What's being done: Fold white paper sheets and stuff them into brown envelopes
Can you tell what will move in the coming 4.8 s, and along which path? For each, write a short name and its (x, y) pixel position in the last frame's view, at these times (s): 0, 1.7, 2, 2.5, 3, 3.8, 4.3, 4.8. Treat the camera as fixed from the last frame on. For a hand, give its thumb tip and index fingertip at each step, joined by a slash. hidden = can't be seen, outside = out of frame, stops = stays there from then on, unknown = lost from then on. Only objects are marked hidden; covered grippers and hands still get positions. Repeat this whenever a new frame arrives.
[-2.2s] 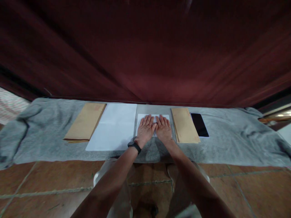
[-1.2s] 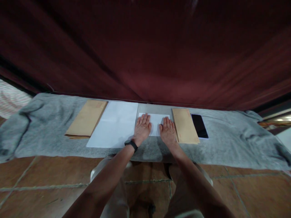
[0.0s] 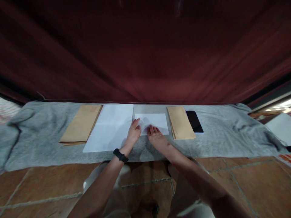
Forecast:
left hand: (138, 126)/(140, 120) (138, 120)/(136, 107) (139, 120)/(137, 108) (146, 120)/(147, 113) (156, 126)/(156, 121) (152, 125)/(153, 118) (152, 131)/(153, 124) (155, 141)/(156, 133)
right hand: (151, 135)/(147, 129) (157, 135)/(151, 139) (156, 130)/(152, 128) (151, 134)/(149, 127) (151, 135)/(150, 128) (155, 128)/(153, 123) (154, 124)/(152, 121) (152, 123)/(150, 118)

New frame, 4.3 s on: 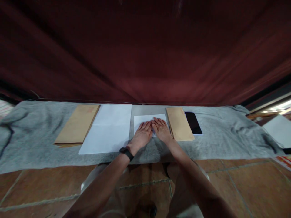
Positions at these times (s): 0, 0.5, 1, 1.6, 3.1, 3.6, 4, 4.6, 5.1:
left hand: (151, 132)/(152, 125) (154, 142)/(155, 134) (148, 132)/(147, 123) (150, 129)/(149, 121) (150, 128)/(148, 121) (145, 124)/(141, 117) (151, 130)/(151, 122) (145, 129)/(141, 120) (154, 138)/(154, 128)
right hand: (153, 126)/(151, 121) (151, 124)/(149, 118) (151, 124)/(150, 117) (154, 123)/(156, 117) (154, 124)/(155, 117) (155, 124)/(157, 117) (155, 124)/(158, 117) (156, 126)/(159, 119) (158, 128)/(159, 121)

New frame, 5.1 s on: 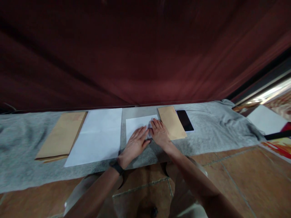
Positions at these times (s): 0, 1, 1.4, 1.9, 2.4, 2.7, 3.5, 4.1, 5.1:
folded white paper sheet: (143, 128) (142, 129) (140, 128) (132, 123) (141, 137) (142, 140) (144, 136) (143, 134) (143, 133)
left hand: (147, 140)/(147, 130) (136, 139)/(141, 134) (123, 131)/(119, 117) (122, 126)/(127, 124) (128, 146)/(138, 141) (134, 156)/(141, 153) (134, 140)/(134, 142) (133, 139)/(134, 130) (132, 139)/(137, 132)
right hand: (151, 129)/(151, 122) (141, 119)/(140, 117) (145, 118)/(146, 120) (150, 120)/(149, 120) (154, 147)/(147, 148) (152, 155)/(146, 155) (156, 137)/(158, 143) (154, 134)/(156, 137) (154, 131)/(157, 132)

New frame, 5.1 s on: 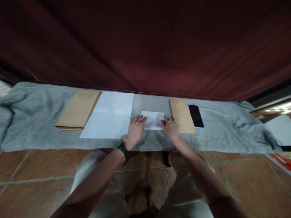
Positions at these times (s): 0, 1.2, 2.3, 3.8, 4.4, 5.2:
left hand: (141, 124)/(146, 119) (140, 120)/(143, 116) (141, 119)/(142, 115) (147, 124)/(150, 119) (150, 126)/(154, 119) (150, 125)/(152, 118)
right hand: (163, 121)/(165, 123) (163, 117)/(165, 118) (161, 116)/(162, 114) (153, 123)/(154, 114) (154, 123)/(154, 115) (156, 123)/(157, 115)

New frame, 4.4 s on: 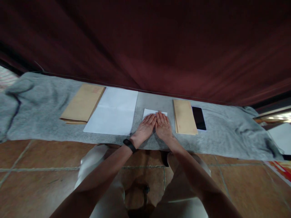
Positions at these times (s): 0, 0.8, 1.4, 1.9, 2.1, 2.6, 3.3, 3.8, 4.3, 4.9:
left hand: (152, 125)/(156, 118) (152, 124)/(155, 117) (153, 125)/(156, 119) (153, 125)/(157, 119) (153, 125)/(157, 119) (153, 125)/(156, 118) (153, 122)/(152, 113) (151, 120)/(146, 111) (149, 120)/(146, 111) (146, 118)/(144, 108)
right hand: (156, 123)/(157, 114) (158, 122)/(160, 114) (159, 122)/(160, 114) (159, 119)/(160, 112) (157, 119)/(155, 113) (157, 121)/(156, 114) (158, 122)/(159, 114) (160, 122)/(164, 113) (155, 126)/(157, 116) (152, 128)/(153, 118)

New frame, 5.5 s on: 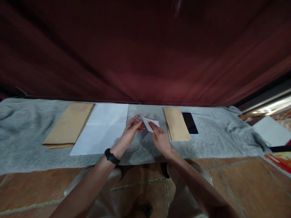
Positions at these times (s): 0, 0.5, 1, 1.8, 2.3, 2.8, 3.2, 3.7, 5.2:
folded white paper sheet: (150, 124) (148, 127) (146, 131) stops
left hand: (141, 123)/(140, 117) (141, 127)/(136, 115) (139, 129)/(139, 115) (153, 139)/(150, 128) (146, 135)/(142, 125) (144, 136)/(139, 125) (147, 138)/(139, 125) (146, 137)/(140, 127) (140, 136)/(141, 129)
right hand: (152, 131)/(148, 124) (158, 127)/(155, 127) (154, 133)/(154, 123) (152, 137)/(150, 128) (153, 136)/(154, 126) (156, 137)/(157, 127) (149, 141)/(148, 132) (159, 140)/(156, 132) (148, 133)/(151, 125)

